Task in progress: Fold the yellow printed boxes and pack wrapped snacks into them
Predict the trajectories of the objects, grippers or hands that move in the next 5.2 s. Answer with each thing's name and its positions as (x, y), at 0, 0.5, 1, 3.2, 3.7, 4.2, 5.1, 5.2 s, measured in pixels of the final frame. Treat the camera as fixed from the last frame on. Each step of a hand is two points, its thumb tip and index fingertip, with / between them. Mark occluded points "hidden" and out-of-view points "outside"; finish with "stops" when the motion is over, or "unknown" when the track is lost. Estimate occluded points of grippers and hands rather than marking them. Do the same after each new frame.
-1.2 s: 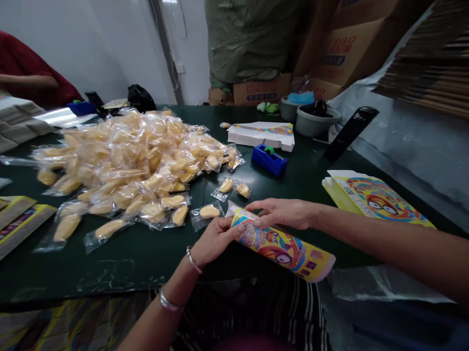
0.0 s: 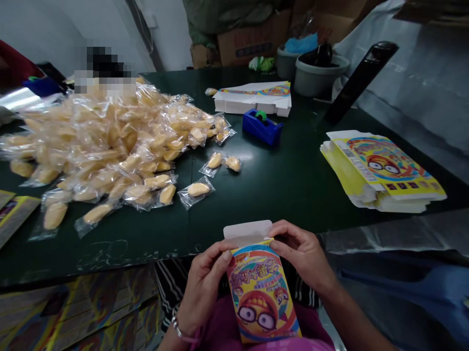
yellow printed box: (259, 289) (266, 292) (267, 303) hidden hidden hidden (237, 193) (231, 191)
left hand: (232, 250)/(241, 253) (237, 252)/(234, 255) (245, 248)/(245, 253) unknown
right hand: (267, 241)/(268, 241) (277, 246)/(274, 250) (272, 245)/(274, 253) (269, 107)/(270, 113) (275, 114)/(273, 118) (275, 118)/(274, 123) (241, 190)/(226, 194) (232, 191)/(232, 193)

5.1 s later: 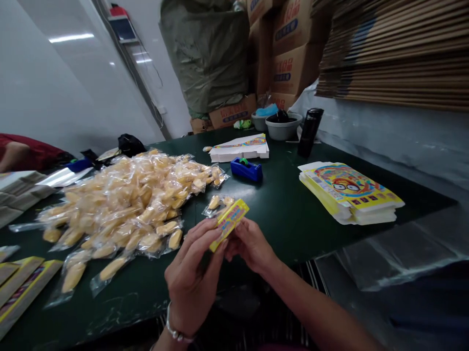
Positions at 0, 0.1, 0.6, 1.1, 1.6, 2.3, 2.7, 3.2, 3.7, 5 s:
yellow printed box: (229, 225) (225, 224) (257, 280) (260, 217) (261, 222) (258, 227) (258, 226) (258, 226) (257, 227) (240, 237)
pair of wrapped snacks: (220, 202) (220, 202) (220, 202) (225, 204) (230, 218) (231, 225) (231, 225) (231, 225) hidden hidden
wrapped yellow snack: (201, 231) (201, 231) (201, 231) (201, 231) (201, 231) (201, 231) (212, 230) (213, 235) (230, 226) hidden
left hand: (220, 243)/(224, 232) (217, 244)/(216, 230) (235, 217)/(236, 215) (227, 205)/(228, 199) (229, 219)/(237, 221) (213, 224)/(217, 208) (214, 246)/(216, 235) (210, 239)/(210, 235) (193, 218)/(195, 219) (236, 231)/(239, 234)
right hand: (231, 223)/(224, 229) (227, 225)/(229, 227) (271, 237)/(248, 231) (271, 226)/(268, 204) (282, 239)/(263, 213) (277, 238)/(258, 217) (276, 238)/(258, 217) (276, 239)/(259, 217) (275, 239)/(257, 217) (249, 249)/(237, 217)

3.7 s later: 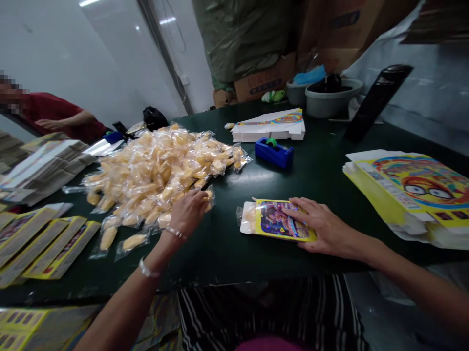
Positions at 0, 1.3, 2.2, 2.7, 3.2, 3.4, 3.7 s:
yellow printed box: (281, 219) (262, 233) (274, 350) (275, 343) (273, 334) stops
left hand: (210, 200)/(212, 201) (259, 228)/(262, 230) (243, 304)/(246, 298) (254, 308)/(252, 313) (260, 289)/(259, 293) (253, 290)/(260, 291) (248, 300)/(260, 294)
right hand: (301, 237)/(282, 208) (272, 248)/(261, 209) (286, 299)/(285, 301) (293, 313)/(299, 316) (282, 287)/(284, 293) (288, 294)/(281, 294) (287, 309)/(279, 298)

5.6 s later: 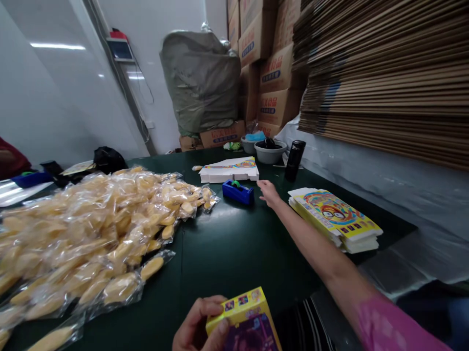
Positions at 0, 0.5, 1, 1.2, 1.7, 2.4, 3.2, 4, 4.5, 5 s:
yellow printed box: hidden hidden (244, 299) (224, 255) (235, 271) (234, 266) (97, 287) outside outside outside
right hand: (254, 180)/(254, 183) (247, 180)/(247, 183) (250, 188)/(249, 191) (255, 193)/(256, 198) (250, 277)/(256, 289) (245, 274)/(251, 279) (148, 342)/(145, 327) unknown

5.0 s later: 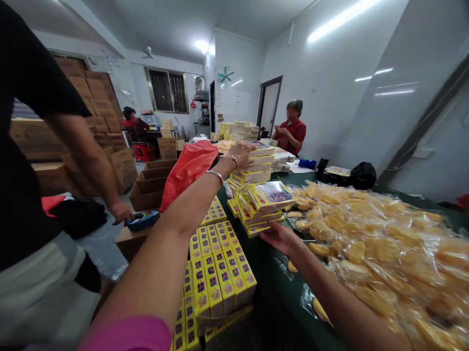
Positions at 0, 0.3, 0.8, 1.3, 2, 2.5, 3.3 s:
yellow printed box: (270, 195) (265, 189) (259, 181) (259, 181) (256, 183) (244, 173) (236, 170)
short stack of yellow boxes: (262, 214) (259, 207) (254, 197) (254, 198) (252, 197) (240, 184) (233, 180)
tall stack of yellow boxes: (254, 166) (252, 162) (249, 157) (249, 157) (251, 151) (238, 144) (232, 142)
left hand: (257, 159)/(257, 152) (254, 159)/(256, 151) (248, 154)/(248, 146) (248, 154)/(248, 148) (243, 157)/(246, 148) (231, 150)/(234, 143) (223, 146)/(225, 139)
right hand: (266, 221)/(266, 221) (261, 214)/(260, 213) (256, 203)/(254, 205) (258, 208)/(257, 208) (258, 198)/(255, 201) (246, 185)/(244, 187) (241, 185)/(240, 189)

